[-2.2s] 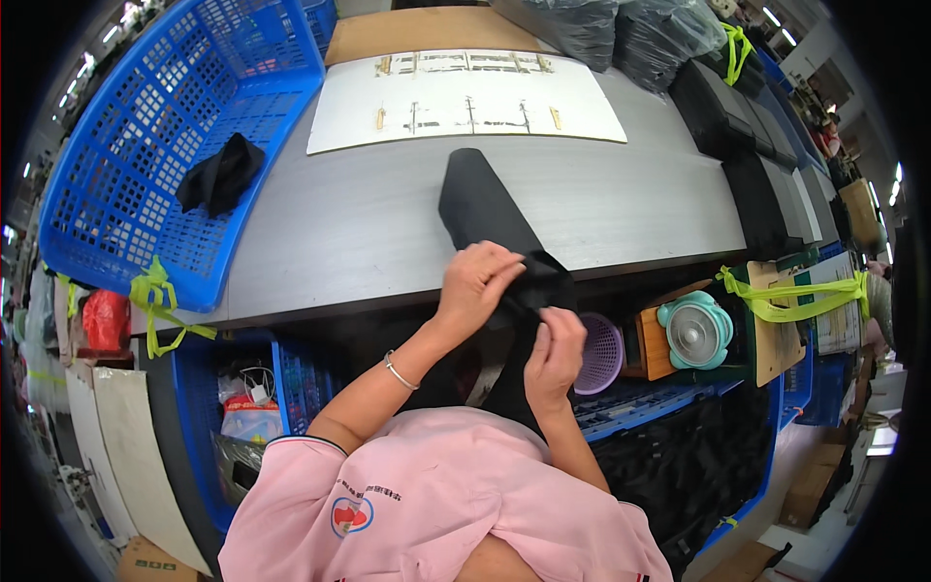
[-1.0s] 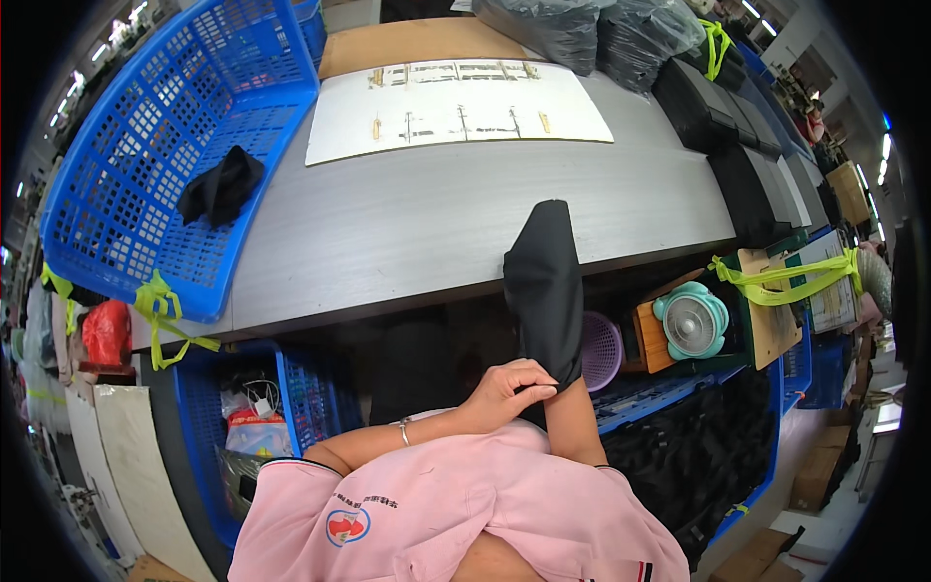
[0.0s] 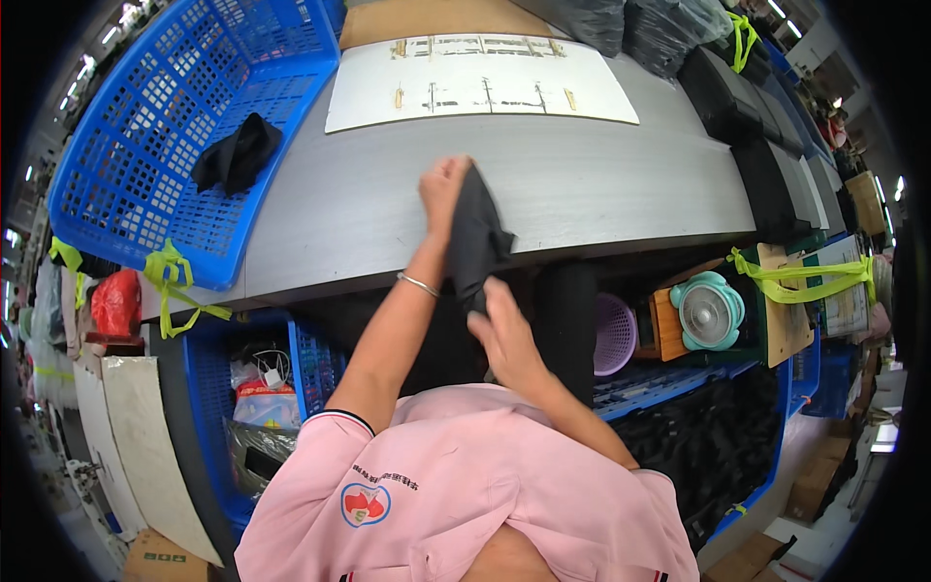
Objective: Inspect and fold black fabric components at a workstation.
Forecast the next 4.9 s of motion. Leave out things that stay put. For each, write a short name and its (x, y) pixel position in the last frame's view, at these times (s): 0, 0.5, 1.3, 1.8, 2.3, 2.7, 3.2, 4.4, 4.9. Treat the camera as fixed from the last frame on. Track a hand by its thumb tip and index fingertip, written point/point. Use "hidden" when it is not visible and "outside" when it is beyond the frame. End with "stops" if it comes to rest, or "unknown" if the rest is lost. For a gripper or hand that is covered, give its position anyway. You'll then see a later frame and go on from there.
black fabric sleeve with strap loop: (477, 236) (503, 293) (514, 327) (474, 304) (485, 279) (486, 287) (502, 201) (536, 185) (540, 166)
left hand: (462, 160)/(465, 167) (526, 223)/(534, 233) (580, 278)/(591, 272) (517, 259)/(522, 229) (531, 276)/(536, 242) (539, 296)/(544, 266) (475, 223)/(489, 225) (517, 215)/(519, 200) (513, 197)/(496, 182)
right hand: (477, 320)/(480, 290) (542, 261)/(533, 251) (449, 323)/(449, 323) (523, 291)/(529, 296) (602, 246)/(606, 225) (563, 272)/(563, 248) (593, 196)/(598, 183) (537, 236)/(543, 227) (544, 229)/(555, 208)

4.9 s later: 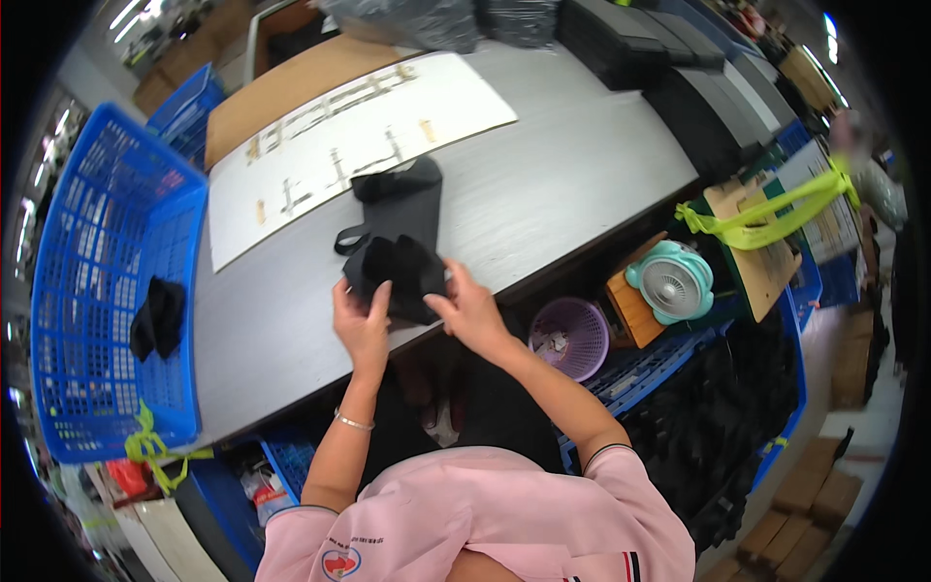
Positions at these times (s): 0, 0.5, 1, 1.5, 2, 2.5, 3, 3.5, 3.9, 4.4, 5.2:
black fabric sleeve with strap loop: (397, 237) (408, 235) (404, 242) (410, 236) (410, 236) (410, 236) (410, 236) (410, 236) (410, 236) (428, 249) (474, 297)
black folded stiffener panel: hidden (726, 107) (726, 107) (726, 107) (728, 107) (701, 101) (535, 287) (475, 389) (462, 381) (443, 311) hidden
left hand: (382, 284)/(361, 274) (356, 296)/(352, 286) (358, 307)/(356, 304) (358, 295)/(341, 276) (349, 302)/(350, 290) (348, 311)/(326, 287) (496, 341)/(517, 320) (494, 394)/(501, 362) (383, 329)/(372, 306) (415, 321)/(428, 299) (450, 430)/(410, 393)
right hand: (431, 299)/(438, 266) (628, 178)/(632, 171) (725, 142)/(733, 137) (727, 140)/(741, 132) (727, 133)/(732, 133) (703, 135)/(711, 133) (544, 359)/(552, 355) (527, 425)/(540, 401) (487, 415)/(489, 388) (489, 370)/(470, 334) (492, 310)/(476, 297)

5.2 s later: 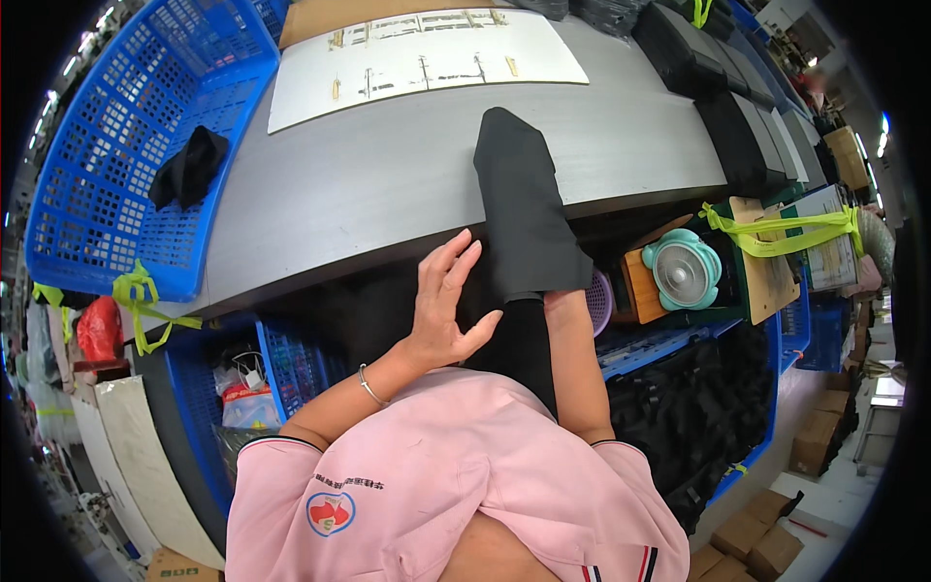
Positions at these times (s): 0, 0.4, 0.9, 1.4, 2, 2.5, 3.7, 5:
black fabric sleeve with strap loop: (527, 208) (519, 206) (505, 215) (526, 213) (511, 199) (493, 176) (472, 285) hidden
left hand: (493, 309)/(480, 247) (484, 288)/(508, 245) (498, 300)/(519, 249) (500, 309)/(511, 252) (442, 260)/(455, 249) (471, 278)/(470, 292) (436, 290)/(443, 279) (248, 183)/(240, 178)
right hand: (545, 219)/(529, 207) (544, 233)/(526, 223) (536, 237)/(520, 230) (534, 248)/(512, 232) (484, 243)/(487, 232) (456, 250)/(457, 227) (504, 291)/(510, 311) (691, 420)/(698, 424)

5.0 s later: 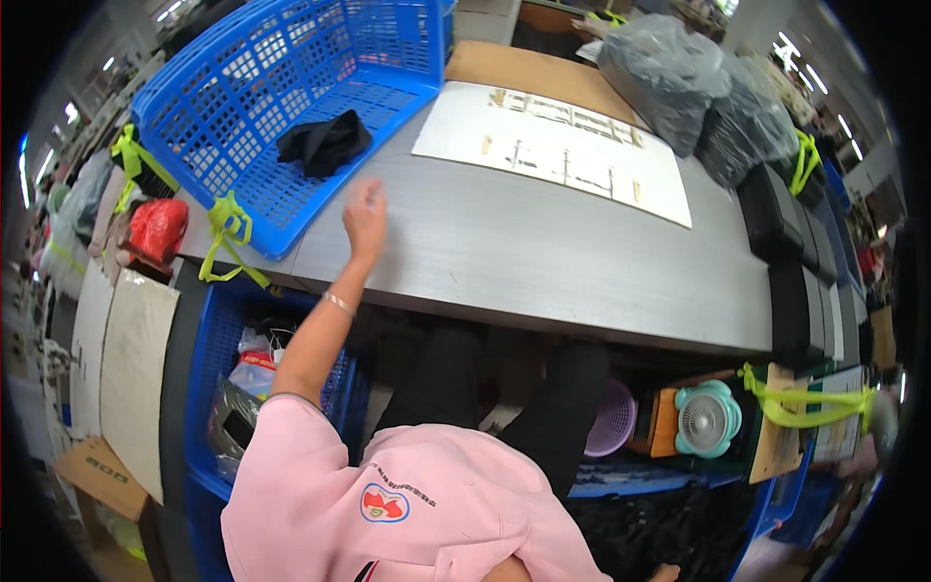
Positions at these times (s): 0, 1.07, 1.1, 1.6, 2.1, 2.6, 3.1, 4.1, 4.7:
black fabric sleeve with strap loop: (323, 144) (551, 325) (553, 325) (574, 380) (581, 393) (587, 386) (498, 323) (522, 413) (474, 367)
left hand: (383, 190)/(377, 182) (555, 375)/(573, 365) (561, 388)/(578, 378) (565, 461)/(571, 456) (568, 437)/(572, 436) (567, 391)/(570, 391) (515, 223)/(522, 232) (611, 408)/(636, 385) (560, 338)/(567, 321)
right hand: (666, 557)/(670, 562) (543, 352)/(541, 344) (550, 356)/(544, 344) (609, 361)/(602, 340) (581, 342)/(584, 307) (604, 332)/(596, 323) (517, 425)/(510, 415) (516, 398)/(515, 397) (552, 368)/(555, 362)

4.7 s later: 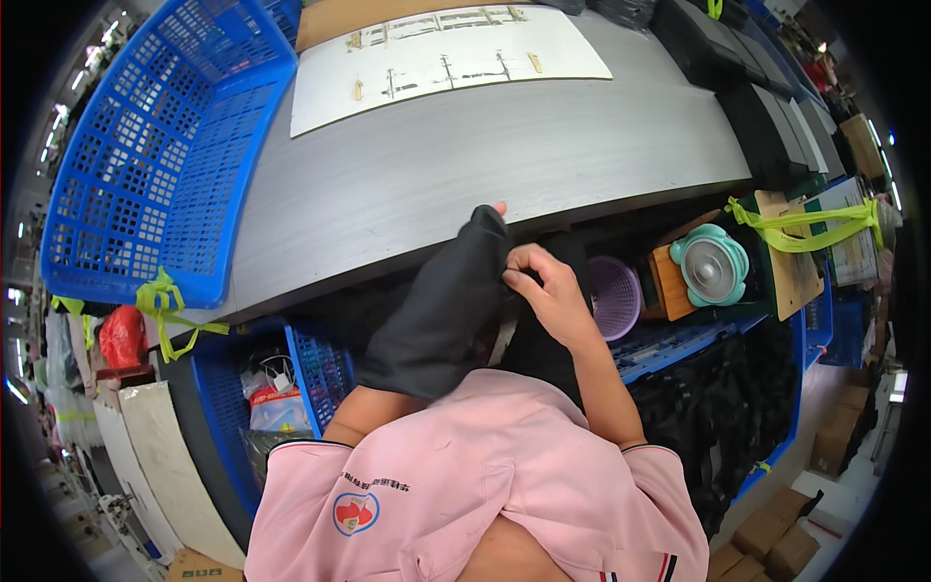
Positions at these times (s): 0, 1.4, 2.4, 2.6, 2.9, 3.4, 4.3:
black fabric sleeve with strap loop: (441, 308) (475, 270) (481, 187) (497, 157) (501, 159) (519, 159) (510, 162)
left hand: (502, 247)/(504, 225) (461, 240)/(503, 216) (454, 207)/(470, 204) (489, 244)/(492, 223) (445, 162)/(446, 152) (531, 202)/(536, 188) (513, 201)/(513, 182)
right hand: (509, 281)/(510, 273) (549, 243)/(559, 217) (585, 166)/(585, 166) (583, 147)/(595, 121) (543, 192)/(540, 182) (558, 193)/(569, 178) (540, 201)/(532, 187)

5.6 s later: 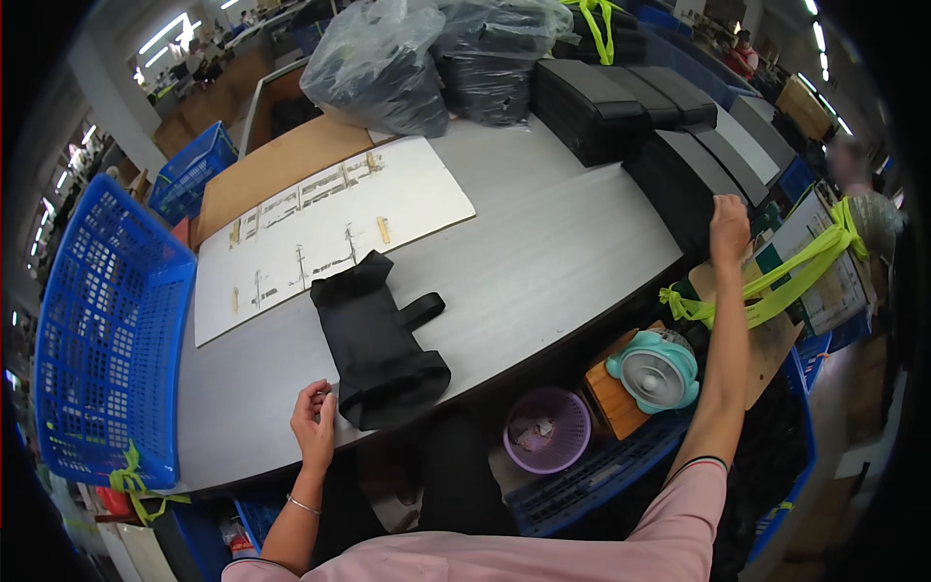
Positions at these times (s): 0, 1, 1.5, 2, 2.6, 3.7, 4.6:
black fabric sleeve with strap loop: (375, 342) (375, 342) (368, 337) (348, 359) (420, 422) (352, 456) (352, 412)
black folded stiffener panel: (713, 166) (387, 578) (386, 562) (318, 521) hidden hidden hidden
left hand: (331, 398)/(325, 383) (441, 490)/(455, 457) (364, 409)/(364, 393) (360, 423)/(362, 397) (392, 543)/(361, 516) (361, 542)/(330, 522) (318, 510)/(303, 491)
right hand: (718, 199)/(718, 200) (478, 533)/(482, 527) (462, 512)/(463, 481) (441, 489)/(416, 460) (421, 451)/(408, 425) (389, 471)/(374, 458) (348, 458)/(341, 440)

